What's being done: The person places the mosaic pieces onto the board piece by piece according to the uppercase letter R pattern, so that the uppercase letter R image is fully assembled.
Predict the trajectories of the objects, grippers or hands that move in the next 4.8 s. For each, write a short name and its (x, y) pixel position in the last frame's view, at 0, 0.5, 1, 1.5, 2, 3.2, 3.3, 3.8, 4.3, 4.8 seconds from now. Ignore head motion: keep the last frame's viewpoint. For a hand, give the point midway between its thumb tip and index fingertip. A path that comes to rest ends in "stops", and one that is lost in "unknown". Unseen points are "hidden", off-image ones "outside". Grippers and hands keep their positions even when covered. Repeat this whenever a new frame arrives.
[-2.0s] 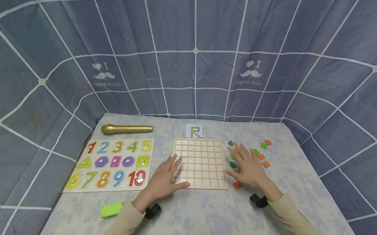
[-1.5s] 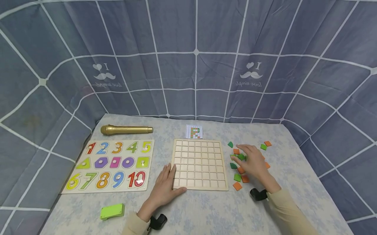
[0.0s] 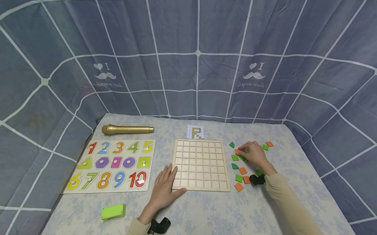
orange square tile: (238, 151) (238, 151) (238, 152) (215, 149) (198, 149) (193, 150) stops
right hand: (236, 152) (236, 153) (235, 153) (213, 150) (195, 150) (191, 149) (191, 149) (192, 149) (215, 147) (230, 153)

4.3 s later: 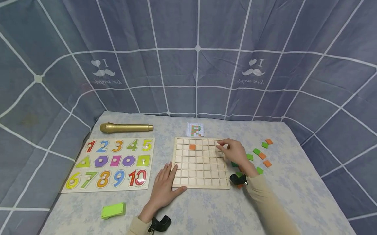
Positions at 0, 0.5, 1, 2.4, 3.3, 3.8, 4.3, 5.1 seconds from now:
green square tile: (235, 156) (235, 156) (234, 155) (213, 151) (193, 153) stops
right hand: (215, 145) (230, 150) (231, 155) (211, 153) (191, 152) (191, 153) (191, 154) (221, 154)

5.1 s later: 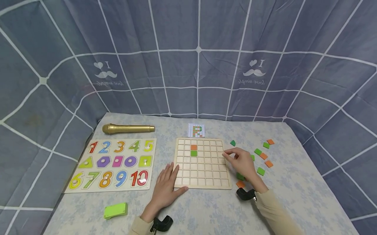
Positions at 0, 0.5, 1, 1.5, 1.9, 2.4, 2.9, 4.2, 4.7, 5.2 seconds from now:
orange square tile: (244, 168) (244, 168) (244, 168) (244, 168) (244, 166) (244, 164) (213, 158) (193, 159) stops
right hand: (222, 154) (237, 160) (240, 165) (243, 169) (243, 168) (241, 165) (212, 160) (191, 160) (192, 160) (207, 151)

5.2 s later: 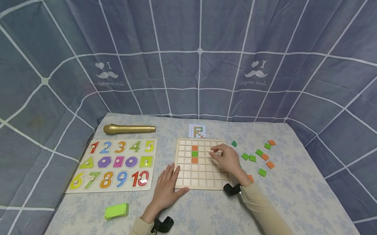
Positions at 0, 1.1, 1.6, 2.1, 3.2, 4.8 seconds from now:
green square tile: (245, 157) (245, 157) (246, 155) (245, 155) (197, 165) (195, 167)
right hand: (208, 152) (243, 153) (243, 156) (243, 156) (196, 165) (196, 164)

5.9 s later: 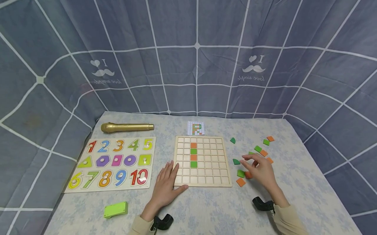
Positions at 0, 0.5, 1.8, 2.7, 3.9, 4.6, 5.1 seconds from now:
orange square tile: (249, 175) (249, 175) (250, 176) (213, 163) (194, 172) stops
right hand: (240, 160) (245, 168) (247, 177) (212, 165) (193, 172) (193, 172) (200, 167)

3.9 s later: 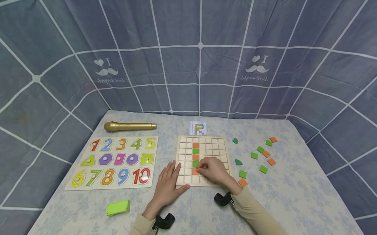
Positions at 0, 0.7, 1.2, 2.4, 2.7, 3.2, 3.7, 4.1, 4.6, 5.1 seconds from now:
green square tile: (263, 169) (263, 169) (263, 169) (263, 169) (263, 169) (264, 169) (264, 171) (263, 171) (235, 170) (201, 177)
right hand: (194, 172) (195, 172) (201, 168) (250, 161) (254, 164) (257, 167) (261, 172) (261, 172) (235, 172) (201, 179)

